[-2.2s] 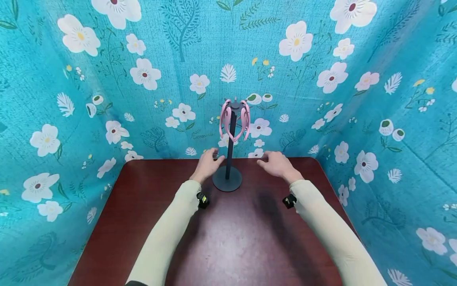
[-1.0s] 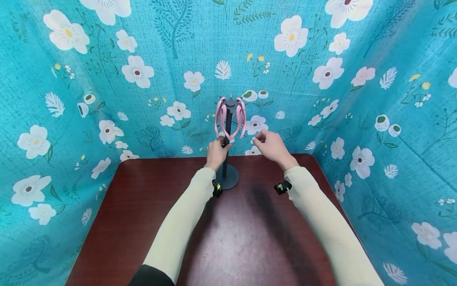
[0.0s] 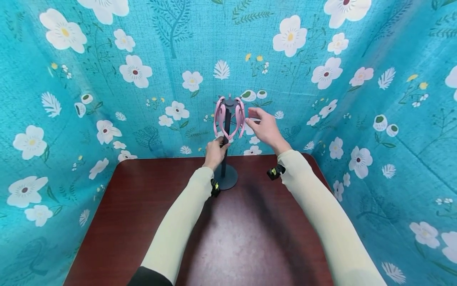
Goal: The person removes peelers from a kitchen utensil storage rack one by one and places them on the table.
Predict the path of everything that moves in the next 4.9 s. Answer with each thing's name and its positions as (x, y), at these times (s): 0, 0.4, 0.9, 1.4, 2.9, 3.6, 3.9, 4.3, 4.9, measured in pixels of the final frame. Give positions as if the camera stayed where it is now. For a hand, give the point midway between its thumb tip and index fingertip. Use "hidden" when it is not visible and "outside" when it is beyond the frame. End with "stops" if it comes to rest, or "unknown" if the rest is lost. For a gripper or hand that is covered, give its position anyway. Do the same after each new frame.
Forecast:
pink peeler: (242, 118) (242, 118) (242, 119) (241, 120) (245, 118) (255, 120) (260, 124) (266, 133) (275, 141)
right hand: (250, 114) (247, 112) (245, 114) (245, 117) (248, 114) (258, 117) (263, 121) (269, 129) (278, 137)

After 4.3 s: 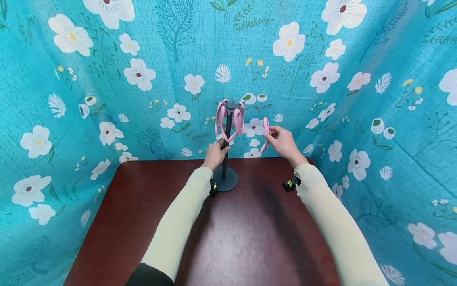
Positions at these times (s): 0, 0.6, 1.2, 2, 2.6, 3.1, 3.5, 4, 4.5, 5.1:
pink peeler: (266, 135) (274, 143) (280, 149) (285, 166) (289, 171) (292, 178) (294, 181) (296, 185) (301, 187) (307, 193)
right hand: (269, 131) (277, 139) (283, 146) (287, 163) (291, 169) (295, 175) (297, 178) (299, 182) (303, 185) (309, 192)

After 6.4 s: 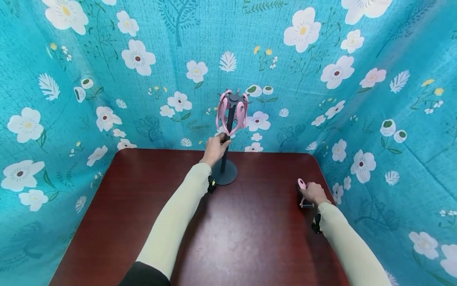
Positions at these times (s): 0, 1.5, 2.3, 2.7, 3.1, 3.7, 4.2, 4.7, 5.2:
right hand: (307, 192) (308, 197) (306, 198) (306, 195) (301, 179) (286, 158) (275, 145) (269, 138) (264, 133)

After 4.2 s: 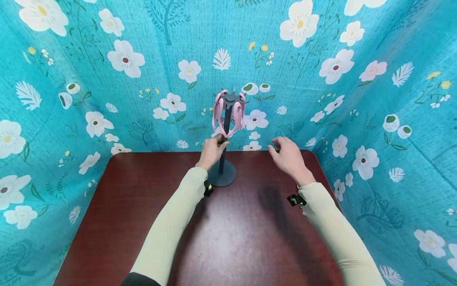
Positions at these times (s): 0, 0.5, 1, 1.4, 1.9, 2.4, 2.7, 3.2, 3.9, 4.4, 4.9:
pink peeler: (236, 118) (236, 118) (236, 118) (236, 118) (236, 118) (236, 119) (236, 119) (238, 119) (246, 119) (264, 124) (276, 140)
right hand: (274, 145) (268, 139) (262, 133) (253, 122) (246, 117) (239, 120) (239, 121) (239, 119) (248, 118) (265, 125) (278, 141)

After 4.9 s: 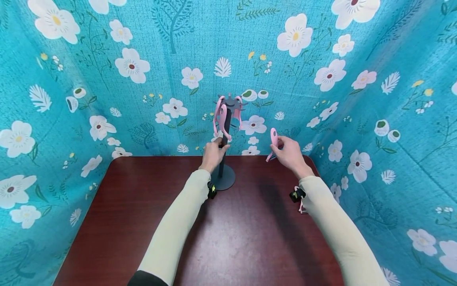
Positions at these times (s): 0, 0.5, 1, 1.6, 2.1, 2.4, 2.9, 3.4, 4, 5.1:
pink peeler: (274, 144) (283, 153) (286, 160) (289, 172) (290, 177) (290, 180) (290, 184) (290, 190) (288, 196) (285, 200)
right hand: (276, 144) (285, 153) (289, 159) (292, 169) (293, 175) (294, 178) (293, 182) (292, 190) (291, 196) (288, 200)

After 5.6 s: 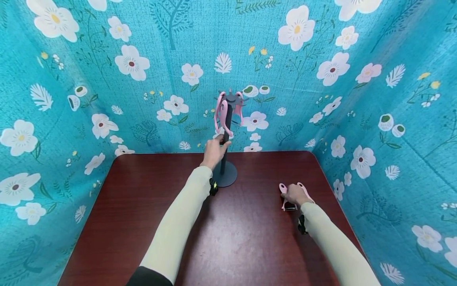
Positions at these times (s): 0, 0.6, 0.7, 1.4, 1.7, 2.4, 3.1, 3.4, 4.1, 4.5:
right hand: (289, 197) (292, 185) (292, 182) (278, 162) (275, 159) (271, 156) (268, 150) (263, 142) (253, 124) (244, 119)

